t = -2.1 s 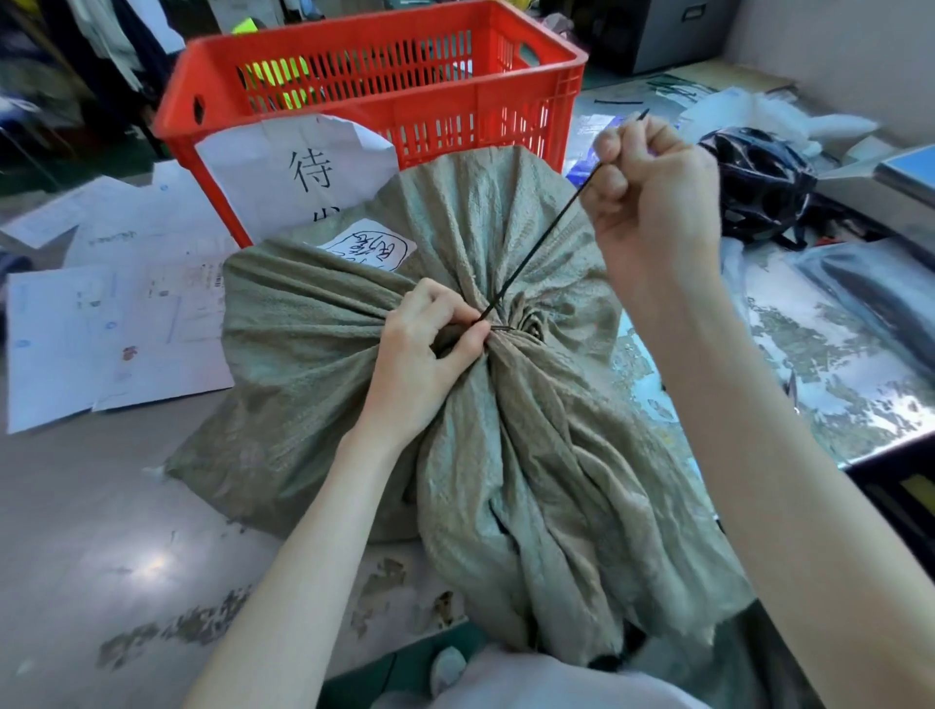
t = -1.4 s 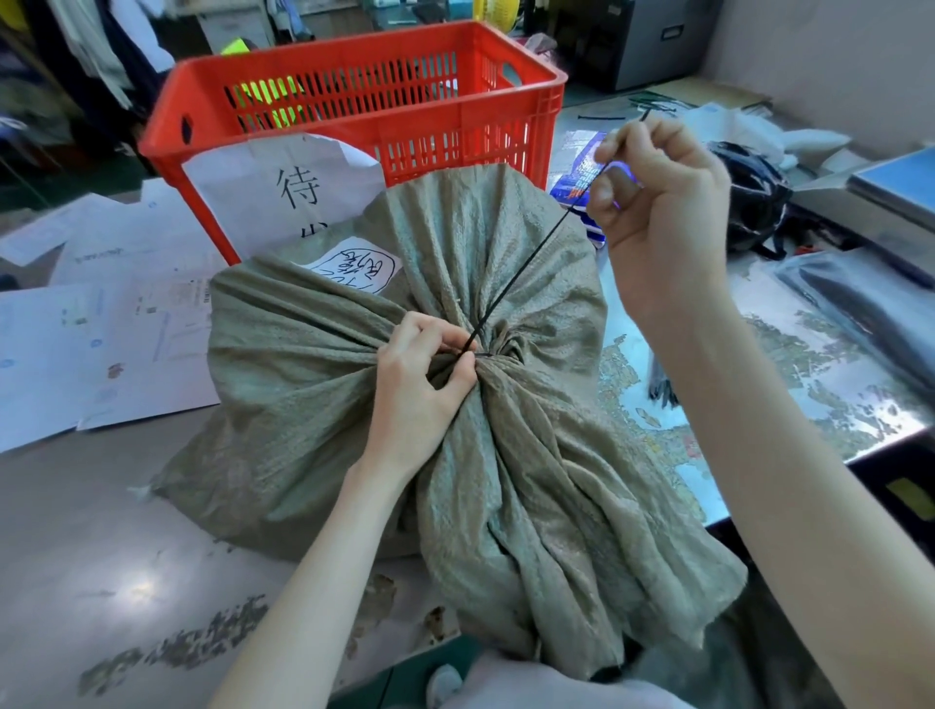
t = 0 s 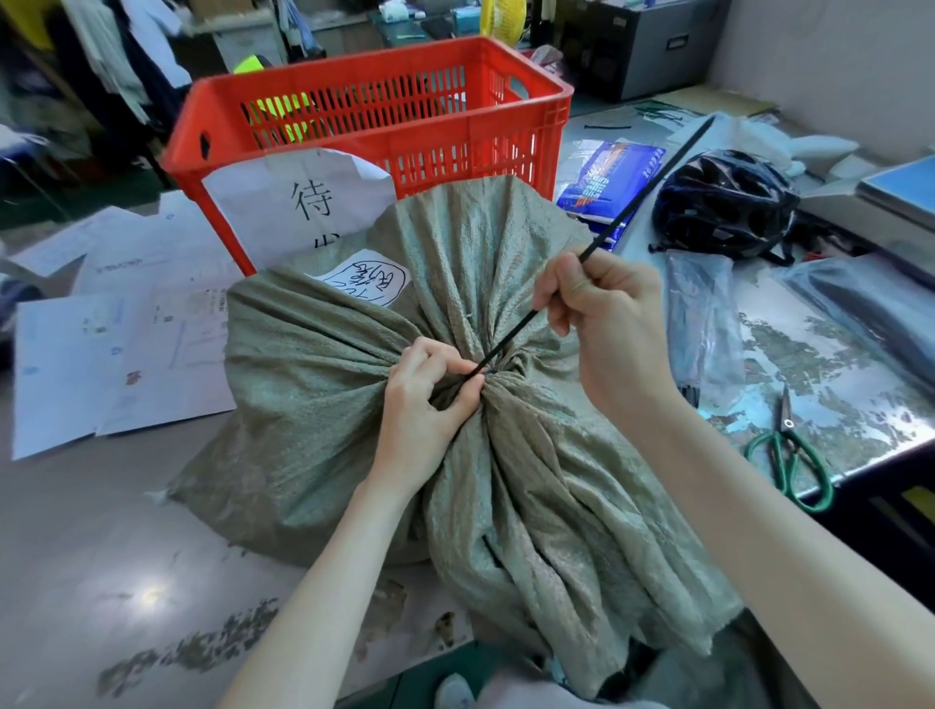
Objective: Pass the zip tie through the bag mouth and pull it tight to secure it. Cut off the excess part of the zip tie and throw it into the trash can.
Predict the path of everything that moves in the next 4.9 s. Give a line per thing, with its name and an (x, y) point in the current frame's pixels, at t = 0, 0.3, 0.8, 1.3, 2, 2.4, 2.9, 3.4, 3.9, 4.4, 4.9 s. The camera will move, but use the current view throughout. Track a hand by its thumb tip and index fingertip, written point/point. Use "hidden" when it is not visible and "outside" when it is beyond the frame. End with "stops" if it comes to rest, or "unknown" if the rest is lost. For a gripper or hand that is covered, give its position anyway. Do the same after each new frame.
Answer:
green woven sack: (460, 395) (460, 392) (463, 393) (457, 391) (453, 390) (460, 390) (441, 398) stops
black zip tie: (587, 251) (586, 261) (545, 252) (528, 242) (385, 320) (294, 250) (261, 353) (273, 369) (275, 370) (264, 381) (270, 378)
green-handled scissors: (787, 446) (787, 446) (787, 446) (778, 434) (771, 405) (649, 307) (530, 391) (506, 443) (490, 465) (441, 437) (460, 434)
left hand: (480, 374)/(472, 376) (482, 374)/(474, 377) (474, 375)/(468, 382) (473, 376)/(469, 383) (459, 379)/(461, 384) (437, 373)/(438, 379) (357, 358)/(360, 361) (276, 366)/(285, 373) (279, 365)/(288, 374) (267, 374)/(273, 386) (270, 373)/(276, 384)
right hand: (555, 265)/(544, 294) (557, 268)/(544, 289) (676, 368)/(670, 359) (772, 459)/(799, 454) (752, 437)/(789, 418) (617, 361)/(634, 305) (492, 374)/(474, 385) (523, 390)/(439, 427) (508, 402)/(440, 472) (451, 375)/(410, 431) (450, 387)/(426, 422)

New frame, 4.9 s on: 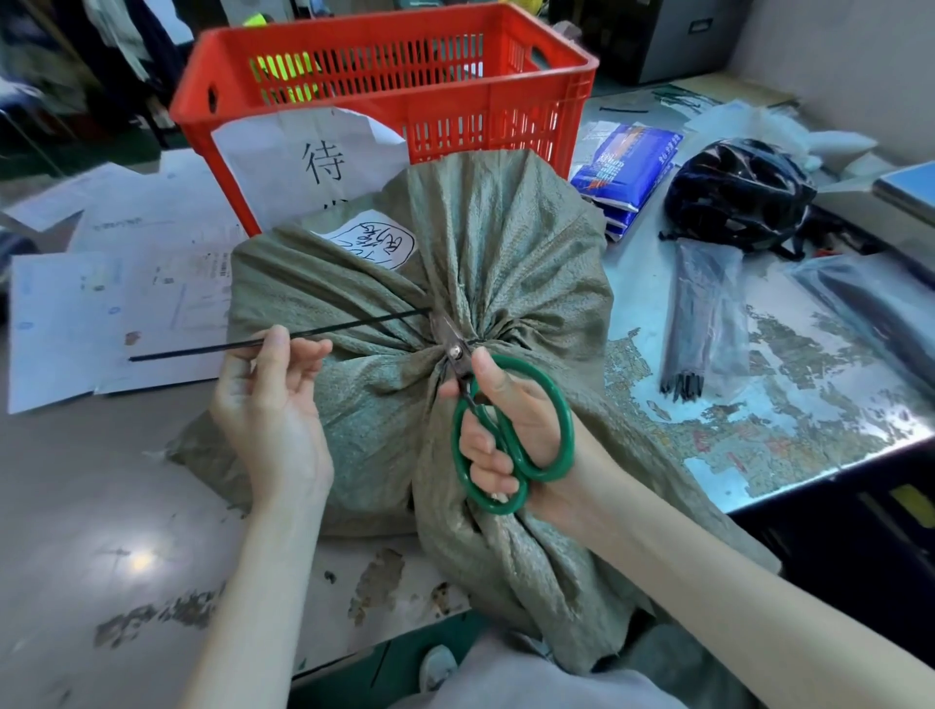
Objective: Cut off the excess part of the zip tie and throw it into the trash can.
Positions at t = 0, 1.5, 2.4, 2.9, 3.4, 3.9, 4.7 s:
black zip tie: (280, 338) (446, 314) (459, 332) (411, 331) (335, 414) (170, 553) outside
green-handled scissors: (482, 398) (672, 404) (665, 413) stops
left hand: (281, 334)/(287, 344) (440, 309)/(443, 315) (458, 328)/(459, 331) (416, 323)/(425, 326) (244, 439)/(256, 444) (116, 632)/(124, 621) outside
right hand: (467, 354)/(439, 390) (686, 425)/(686, 383) (629, 321)/(628, 286) (515, 307)/(501, 310) (422, 382)/(422, 385) (189, 500)/(201, 516) outside

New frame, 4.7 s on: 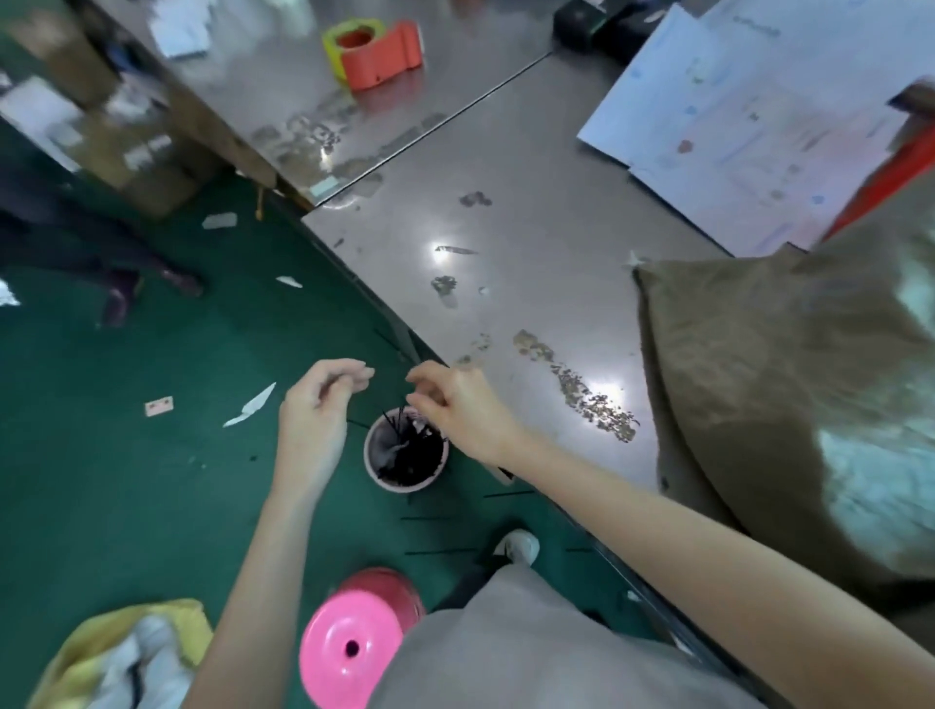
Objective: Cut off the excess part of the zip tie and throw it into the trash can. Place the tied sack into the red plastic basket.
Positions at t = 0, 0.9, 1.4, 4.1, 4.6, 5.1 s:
left hand: (345, 383)/(367, 372) (667, 315)/(701, 317) outside unknown
right hand: (411, 389)/(410, 377) (777, 366)/(768, 353) outside unknown

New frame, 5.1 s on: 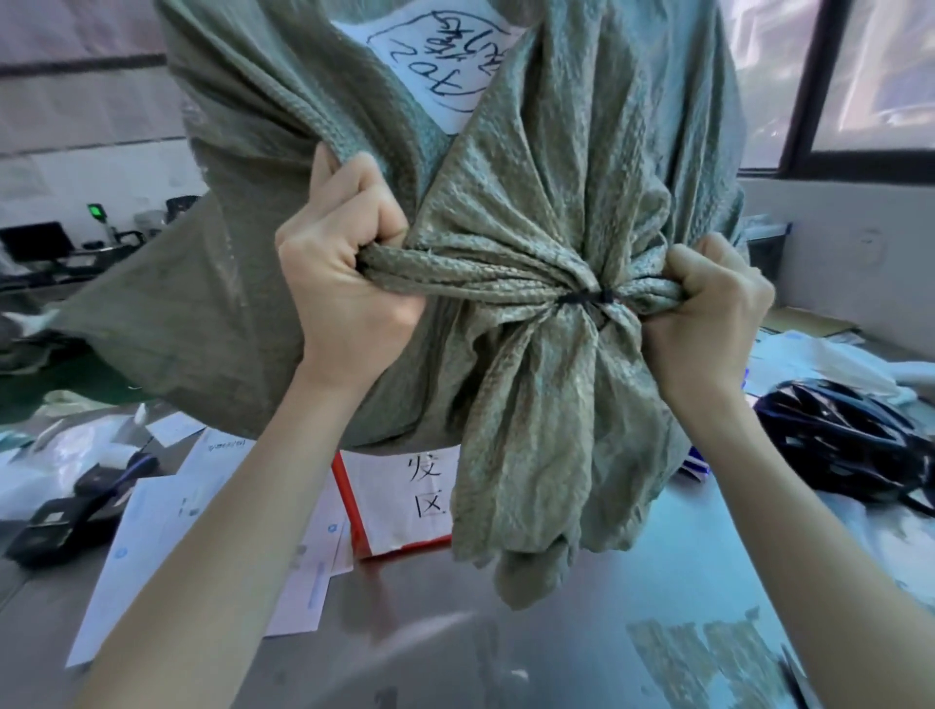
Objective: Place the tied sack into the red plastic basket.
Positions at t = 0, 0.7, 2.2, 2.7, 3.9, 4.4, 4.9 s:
green woven sack: (467, 249) (488, 287) (518, 398) (506, 382) (472, 347) (470, 346) (479, 346)
left hand: (397, 212)/(385, 268) (423, 203)/(416, 218) (456, 344)/(440, 341) (572, 473)/(503, 409) (407, 365)/(409, 370) unknown
right hand: (665, 301)/(679, 305) (581, 259)/(580, 257) (569, 324)/(591, 308) (552, 425)/(539, 403) (435, 365)/(441, 381) (465, 391)/(483, 392) (468, 361)/(489, 381)

